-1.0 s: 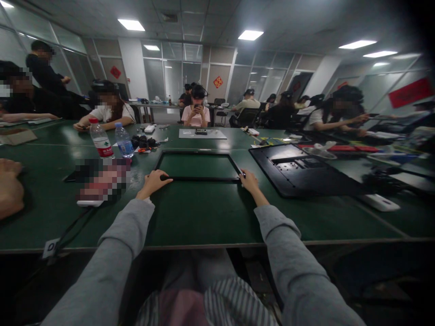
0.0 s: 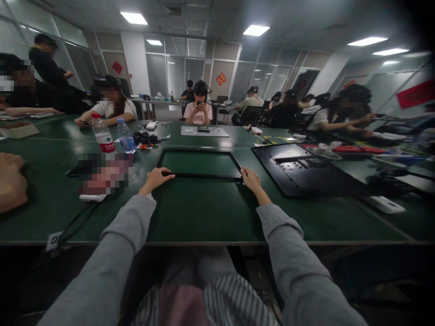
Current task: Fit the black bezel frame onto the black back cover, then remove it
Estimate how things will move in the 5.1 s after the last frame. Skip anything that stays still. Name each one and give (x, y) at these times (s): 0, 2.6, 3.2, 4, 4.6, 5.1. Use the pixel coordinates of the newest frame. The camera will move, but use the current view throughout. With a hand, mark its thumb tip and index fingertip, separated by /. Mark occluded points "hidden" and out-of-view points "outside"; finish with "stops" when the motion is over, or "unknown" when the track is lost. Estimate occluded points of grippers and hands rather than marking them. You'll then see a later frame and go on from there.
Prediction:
black bezel frame: (200, 162) (197, 123) (209, 143) (207, 156) (204, 159) (204, 160)
black back cover: (303, 168) (230, 155) (207, 160) stops
left hand: (174, 175)/(171, 174) (167, 159)/(162, 161) (174, 167)/(169, 163) (174, 173)/(172, 170) (162, 168)/(159, 165) (162, 166)/(158, 167)
right hand: (243, 170)/(242, 168) (248, 172)/(257, 161) (267, 157)/(260, 161) (248, 169)/(248, 163) (249, 170)/(250, 166) (250, 171)/(250, 166)

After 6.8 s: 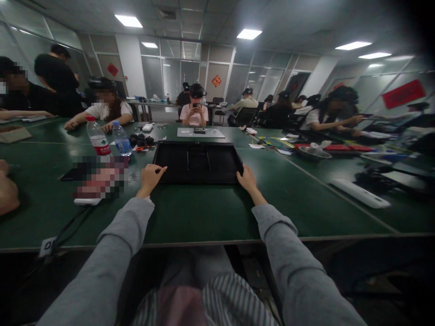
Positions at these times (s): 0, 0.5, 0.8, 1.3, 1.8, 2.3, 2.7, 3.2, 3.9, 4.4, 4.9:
black bezel frame: (197, 160) (197, 160) (197, 161) (226, 157) (281, 162) (289, 157) (245, 145) (203, 150) (199, 165) (201, 166) (201, 168)
black back cover: (197, 162) (197, 163) (197, 163) (226, 158) (281, 165) (286, 165) stops
left hand: (164, 167)/(163, 170) (148, 167)/(147, 163) (149, 168)/(147, 166) (149, 168)/(148, 165) (149, 168)/(148, 165) (149, 168)/(146, 165) (149, 167)/(142, 164) (157, 165)/(151, 159) (156, 171)/(155, 170) stops
right hand: (238, 172)/(242, 164) (240, 173)/(242, 165) (236, 170)/(236, 163) (256, 172)/(260, 167) (297, 184)/(313, 185) (293, 181)/(316, 173) (260, 162)/(267, 150) (252, 163)/(259, 154) (244, 176)/(243, 168) stops

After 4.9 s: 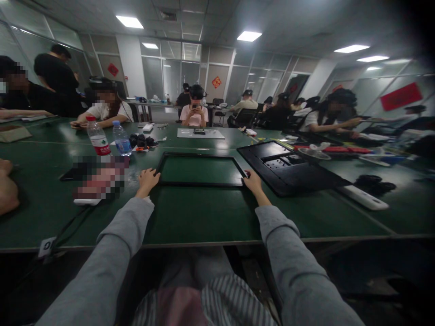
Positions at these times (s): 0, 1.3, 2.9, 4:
black bezel frame: (201, 168) (200, 167) (198, 132) (200, 159)
black back cover: (286, 167) (286, 167) (221, 161) (200, 162)
left hand: (159, 173)/(158, 170) (175, 181)/(172, 178) (166, 163)/(161, 165) (171, 177)/(167, 174)

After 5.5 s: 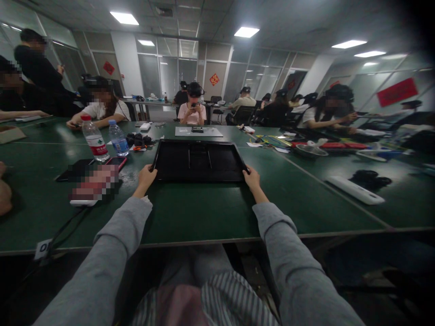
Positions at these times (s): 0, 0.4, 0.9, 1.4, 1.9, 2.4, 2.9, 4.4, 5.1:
black bezel frame: (198, 159) (198, 162) (198, 164) (210, 159) (269, 157) (267, 151) (264, 142) (196, 165) (197, 167)
black back cover: (198, 161) (198, 164) (198, 165) (210, 161) (269, 160) (276, 162) (284, 163) stops
right hand: (243, 169)/(244, 165) (242, 168)/(244, 168) (238, 172)/(239, 164) (247, 169)/(249, 162) (279, 176)/(297, 178) unknown

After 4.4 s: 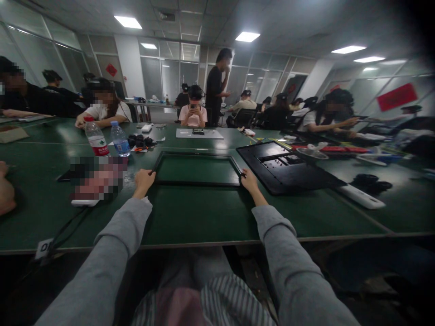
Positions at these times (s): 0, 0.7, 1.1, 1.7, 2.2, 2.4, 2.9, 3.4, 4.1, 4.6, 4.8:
black bezel frame: (196, 167) (198, 169) (197, 169) (198, 168) (200, 167) (199, 167) (203, 155) (202, 141) (202, 158) (196, 161) (195, 163)
black back cover: (284, 167) (284, 167) (284, 167) (284, 167) (284, 167) (284, 166) (282, 164) (229, 160) (197, 164) stops
left hand: (154, 172)/(152, 172) (155, 173)/(153, 172) (156, 173)/(152, 172) (157, 173)/(154, 172) (174, 178)/(169, 169) (174, 181)/(169, 179) (171, 174)/(168, 173) (169, 168)/(164, 167) (169, 176)/(166, 173) (168, 180)/(161, 182) (163, 171)/(158, 173)
right hand: (242, 178)/(241, 169) (242, 179)/(241, 171) (242, 179)/(240, 171) (243, 178)/(242, 171) (264, 174)/(273, 166) (291, 185)/(319, 186) (282, 179)/(304, 182) (244, 172)/(250, 162) (244, 166)/(247, 162) (241, 171)/(241, 163) (240, 172)/(240, 164)

